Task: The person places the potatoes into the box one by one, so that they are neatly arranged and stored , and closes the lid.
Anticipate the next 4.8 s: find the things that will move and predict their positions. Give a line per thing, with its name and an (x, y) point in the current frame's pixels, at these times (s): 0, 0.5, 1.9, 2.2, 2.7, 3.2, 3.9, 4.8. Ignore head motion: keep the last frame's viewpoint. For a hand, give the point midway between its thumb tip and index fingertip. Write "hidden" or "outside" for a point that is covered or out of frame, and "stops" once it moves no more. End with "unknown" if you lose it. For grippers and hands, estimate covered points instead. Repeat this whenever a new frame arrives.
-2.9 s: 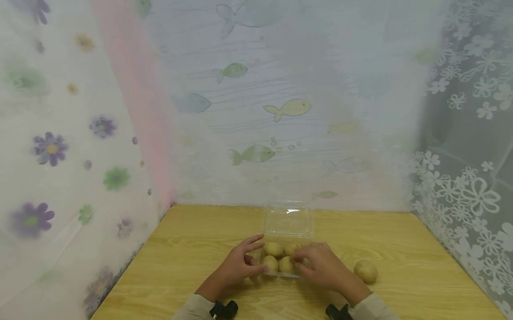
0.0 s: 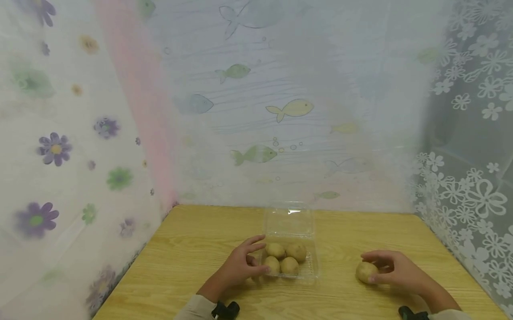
small yellow potato: (367, 272) (366, 272) (356, 240) (351, 235) (352, 231) (343, 231) (325, 240) (311, 253)
right hand: (363, 264) (362, 265) (350, 235) (345, 233) (342, 229) (333, 229) (318, 238) (305, 252)

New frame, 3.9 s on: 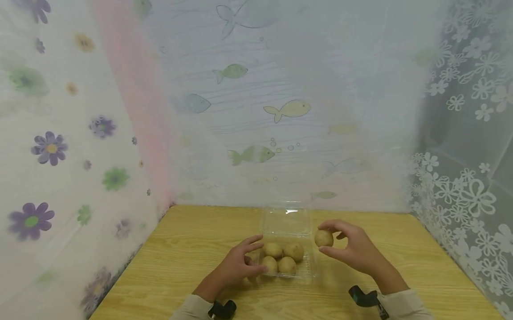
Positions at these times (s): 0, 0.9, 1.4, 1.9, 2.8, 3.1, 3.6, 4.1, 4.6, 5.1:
small yellow potato: (324, 239) (309, 252) (306, 260) stops
left hand: (263, 252) (264, 254) (265, 253) (265, 254) (265, 253) (264, 255) (264, 254) (264, 250) (257, 229) unknown
right hand: (316, 238) (303, 252) (300, 258) (300, 261) (301, 256) (301, 256) (301, 254) (304, 246) (310, 223) (309, 222)

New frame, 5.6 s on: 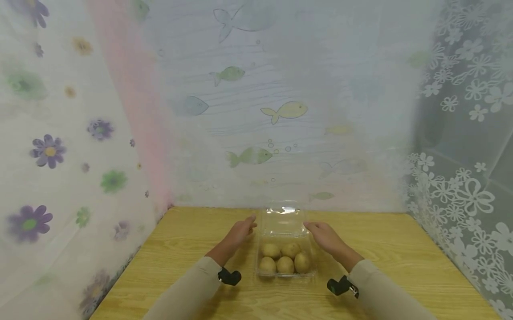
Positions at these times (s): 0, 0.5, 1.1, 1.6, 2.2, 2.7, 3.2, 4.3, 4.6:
clear plastic box with hinged lid: (284, 243) (284, 242) (284, 243) (284, 246) (285, 252) stops
left hand: (254, 219) (256, 220) (255, 222) (255, 226) (254, 231) (252, 236) (254, 240) (254, 260) (255, 271)
right hand: (303, 223) (304, 222) (306, 224) (308, 233) (313, 242) (313, 245) (309, 244) (310, 254) (310, 268)

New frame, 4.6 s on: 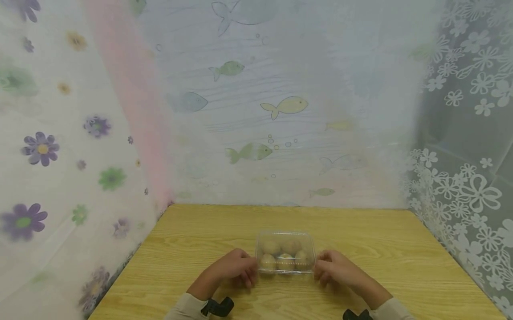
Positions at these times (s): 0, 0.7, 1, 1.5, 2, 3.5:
right hand: (312, 266) (312, 277) (313, 276) (314, 276) (314, 276) (319, 280)

